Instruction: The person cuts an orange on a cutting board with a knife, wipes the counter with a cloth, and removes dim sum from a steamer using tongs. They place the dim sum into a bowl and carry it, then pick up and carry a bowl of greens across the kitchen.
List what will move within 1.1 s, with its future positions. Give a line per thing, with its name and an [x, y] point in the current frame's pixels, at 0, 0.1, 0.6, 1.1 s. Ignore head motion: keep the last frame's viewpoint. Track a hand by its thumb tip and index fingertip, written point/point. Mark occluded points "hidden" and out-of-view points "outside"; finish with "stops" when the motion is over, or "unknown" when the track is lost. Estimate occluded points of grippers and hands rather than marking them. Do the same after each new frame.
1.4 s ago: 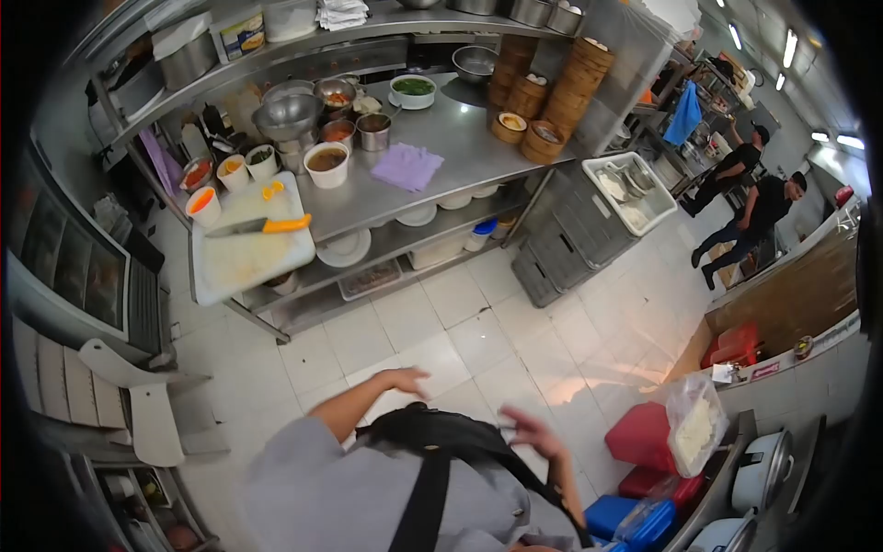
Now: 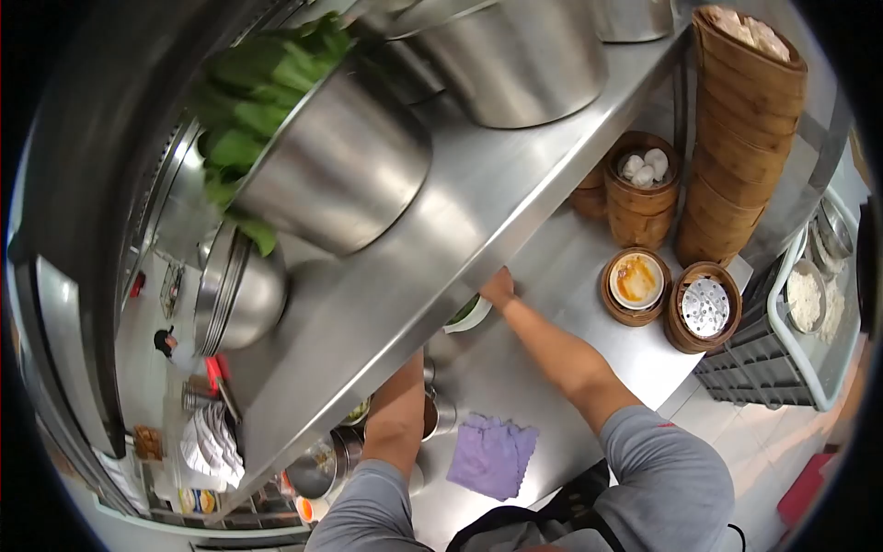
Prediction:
white bowl of greens: [465, 309] [463, 309] [467, 431] outside
left hand: [409, 287]/[431, 284] [404, 288]/[428, 285] [400, 417]/[425, 405] outside
right hand: [475, 265]/[475, 259] [477, 261]/[474, 255] [520, 368]/[508, 376] outside

